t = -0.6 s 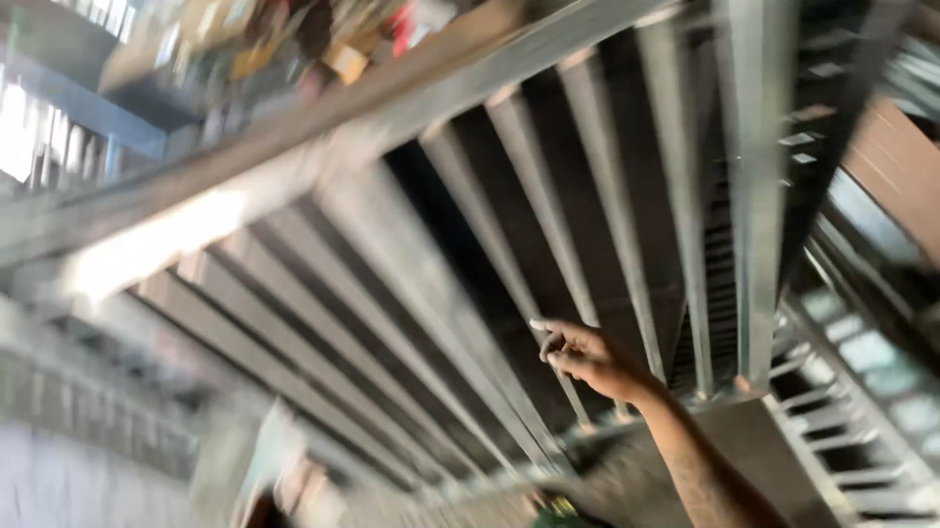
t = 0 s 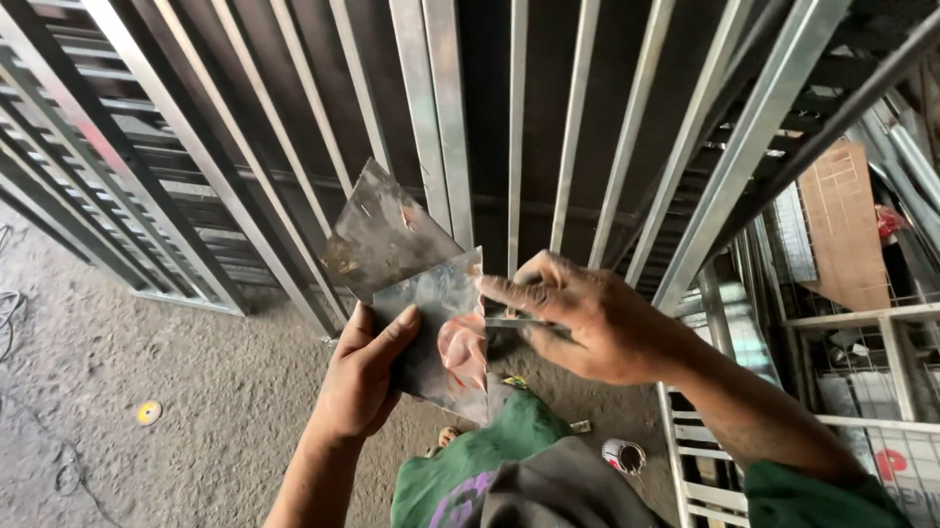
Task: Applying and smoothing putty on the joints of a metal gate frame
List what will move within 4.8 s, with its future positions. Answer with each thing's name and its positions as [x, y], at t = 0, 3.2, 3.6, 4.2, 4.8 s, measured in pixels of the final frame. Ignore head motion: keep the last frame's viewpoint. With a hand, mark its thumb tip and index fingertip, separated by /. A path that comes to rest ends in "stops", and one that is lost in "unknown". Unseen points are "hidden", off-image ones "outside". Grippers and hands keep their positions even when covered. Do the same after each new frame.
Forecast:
metal palette sheet with pink putty: [438, 334] hidden [512, 179] [620, 173] [634, 169]
flat metal putty scraper: [382, 235] hidden [490, 121] [570, 112] [579, 104]
right hand: [524, 332]/[493, 281] outside [683, 71]/[685, 28] [663, 146]/[659, 117] [684, 145]/[672, 97]

